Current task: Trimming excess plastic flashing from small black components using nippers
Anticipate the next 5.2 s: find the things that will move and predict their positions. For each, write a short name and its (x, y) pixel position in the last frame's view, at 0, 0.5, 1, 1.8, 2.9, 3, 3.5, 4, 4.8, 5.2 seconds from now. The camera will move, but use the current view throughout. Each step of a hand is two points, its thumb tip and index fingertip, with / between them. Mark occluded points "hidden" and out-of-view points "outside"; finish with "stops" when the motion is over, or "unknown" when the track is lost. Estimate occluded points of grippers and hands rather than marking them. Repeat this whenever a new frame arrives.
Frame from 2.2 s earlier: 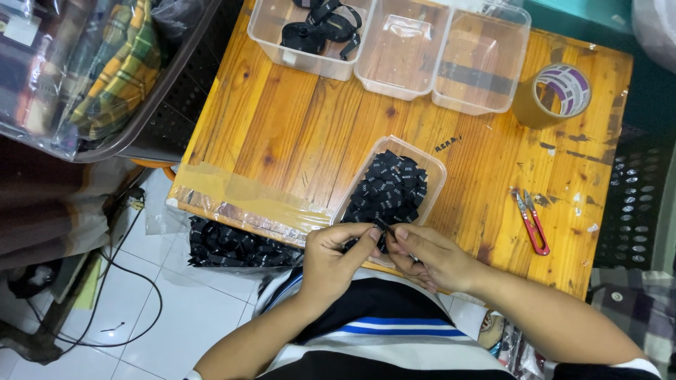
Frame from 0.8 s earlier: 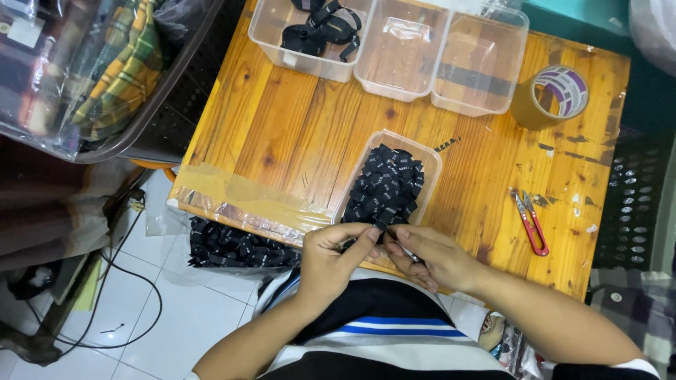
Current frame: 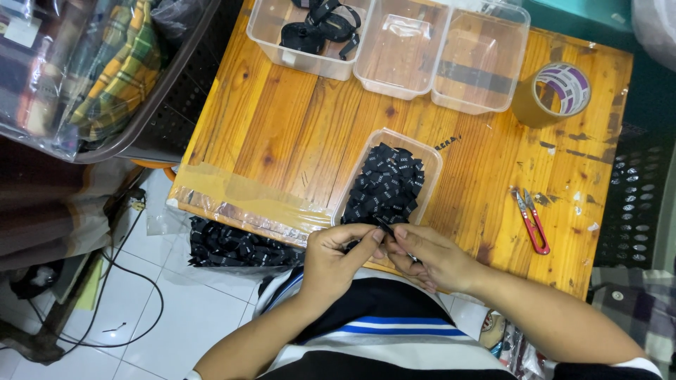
black thread nippers: (399, 241) (402, 242) (402, 243) (402, 242) (427, 198) (424, 221) (402, 245) (398, 242) (402, 239) (416, 229)
left hand: (384, 235)/(388, 234) (381, 232)/(385, 229) (382, 232)/(388, 229) (383, 234)/(387, 232) (376, 238)/(382, 234) (369, 233)/(375, 229) (379, 232)/(383, 227) (380, 232)/(385, 228) (376, 231)/(380, 228) (383, 242)/(391, 240)
right hand: (401, 228)/(401, 258) (402, 224)/(404, 254) (401, 225)/(407, 256) (400, 226)/(409, 255) (418, 211)/(407, 216) (427, 209)/(405, 226) (402, 231)/(395, 258) (401, 231)/(398, 259) (406, 225)/(402, 255) (395, 234)/(390, 229)

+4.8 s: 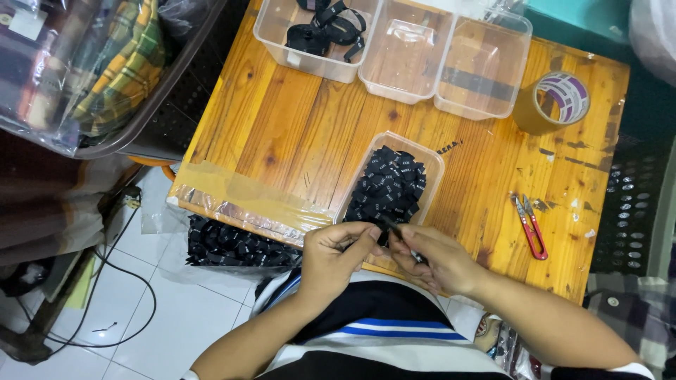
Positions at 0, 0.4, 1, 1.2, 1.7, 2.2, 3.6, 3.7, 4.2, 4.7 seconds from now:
black thread nippers: (405, 241) (418, 231) (412, 239) (405, 244) (404, 247) (403, 248) (403, 251) (403, 251) (421, 235) (427, 227)
left hand: (379, 233)/(384, 229) (386, 243)/(394, 242) (367, 226)/(373, 223) (374, 228)/(381, 227) (377, 231)/(383, 233) (379, 232)/(384, 237) (379, 238)/(387, 237) (379, 238)/(387, 238) (388, 243)/(398, 246) (374, 234)/(379, 232)
right hand: (409, 227)/(404, 256) (397, 236)/(393, 230) (410, 225)/(400, 249) (404, 230)/(399, 257) (403, 231)/(404, 263) (398, 232)/(405, 266) (401, 235)/(412, 264) (402, 234)/(412, 264) (394, 243)/(392, 232) (429, 211)/(407, 231)

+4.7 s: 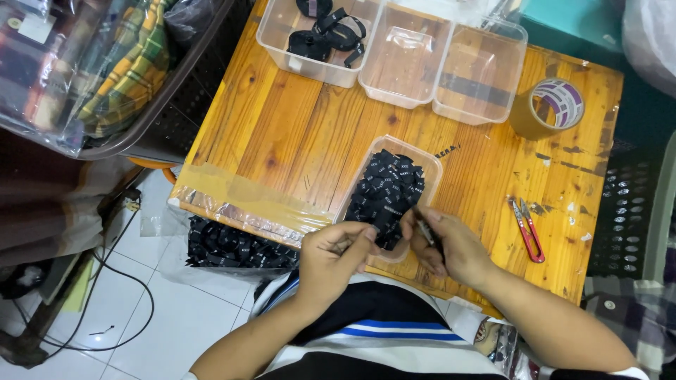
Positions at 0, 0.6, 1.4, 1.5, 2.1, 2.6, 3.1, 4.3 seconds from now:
black thread nippers: (426, 229) (404, 250) (400, 249) (400, 249) (420, 233) (413, 243) (410, 242) (398, 250)
black printed label strip: (375, 231) (379, 233) (379, 234) (379, 234) (386, 241) (375, 229) (371, 223) (376, 235)
left hand: (373, 235)/(379, 233) (377, 234)/(383, 233) (378, 235)/(383, 235) (378, 235)/(383, 234) (386, 239)/(395, 247) (370, 232)/(376, 232) (360, 222)/(369, 221) (374, 230)/(380, 240)
right hand: (428, 213)/(406, 232) (401, 231)/(401, 265) (398, 233)/(404, 267) (398, 235)/(405, 267) (395, 239)/(391, 232) (413, 225)/(395, 248) (408, 226)/(401, 254) (395, 233)/(399, 266)

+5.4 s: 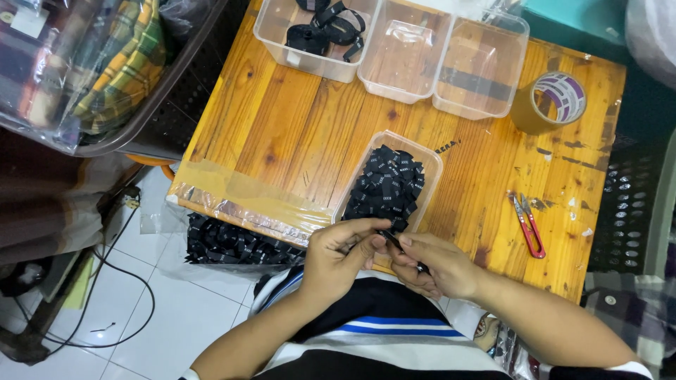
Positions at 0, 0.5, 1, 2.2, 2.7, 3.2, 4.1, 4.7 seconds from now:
black thread nippers: (402, 249) (402, 252) (424, 205) (428, 224) (441, 206) (404, 249) (401, 244) (398, 242)
black printed label strip: (380, 233) (380, 238) (383, 233) (394, 238) (396, 230) (376, 234) stops
left hand: (382, 237)/(387, 222) (385, 238)/(388, 237) (368, 235)/(357, 186) (387, 241)/(381, 200) (389, 242)/(390, 233) (370, 231)/(372, 226) (378, 239)/(381, 233) (375, 234)/(379, 228)
right hand: (402, 235)/(413, 266) (403, 237)/(414, 269) (427, 210)/(406, 225) (392, 232)/(390, 224) (415, 219)/(412, 214) (407, 234)/(390, 258) (402, 231)/(395, 264) (401, 229)/(398, 263)

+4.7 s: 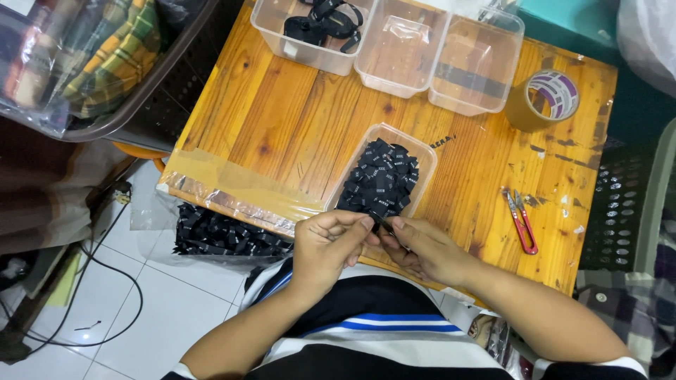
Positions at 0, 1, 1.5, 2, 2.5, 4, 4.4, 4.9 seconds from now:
black thread nippers: (392, 232) (391, 235) (391, 236) (410, 223) (415, 214) (390, 235) (390, 236) (417, 215)
left hand: (369, 222)/(374, 216) (369, 223)/(373, 218) (369, 223)/(373, 219) (372, 228)/(376, 219) (384, 235)/(382, 221) (379, 228)/(384, 225) (377, 227)/(383, 223) (379, 227)/(385, 231)
right hand: (396, 219)/(392, 253) (392, 221)/(397, 255) (391, 220)/(397, 255) (397, 221)/(389, 232) (384, 224)/(384, 216) (396, 222)/(392, 256) (393, 220)/(396, 254) (390, 226)/(386, 213)

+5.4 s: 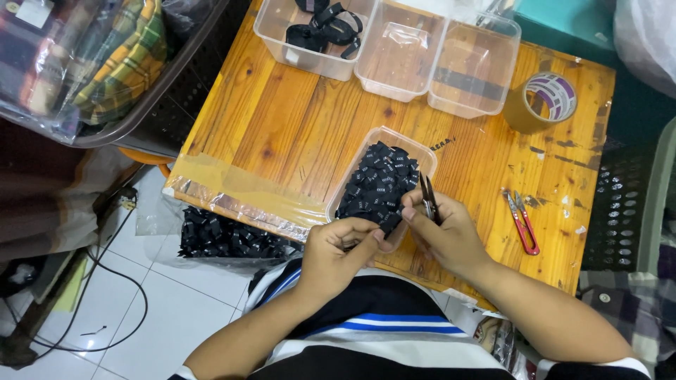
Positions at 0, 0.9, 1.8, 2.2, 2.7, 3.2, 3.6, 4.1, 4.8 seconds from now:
black thread nippers: (429, 198) (396, 238) (412, 233) (416, 220) (429, 195) (402, 230) (396, 232) (392, 231) (390, 231)
black printed label strip: (388, 224) (375, 227) (379, 226) (383, 228) (389, 221) (371, 217) (375, 220) stops
left hand: (382, 235)/(385, 232) (375, 228)/(378, 228) (375, 228)/(379, 228) (384, 232)/(391, 231) (382, 234)/(385, 230) (362, 217)/(366, 213) (376, 224)/(379, 218) stops
right hand: (406, 211)/(403, 211) (396, 224)/(390, 257) (402, 220)/(394, 232) (387, 227)/(386, 221) (405, 207)/(403, 206) (401, 213)/(390, 240) (395, 220)/(393, 250) (394, 218)/(397, 249) (392, 216)/(400, 251)

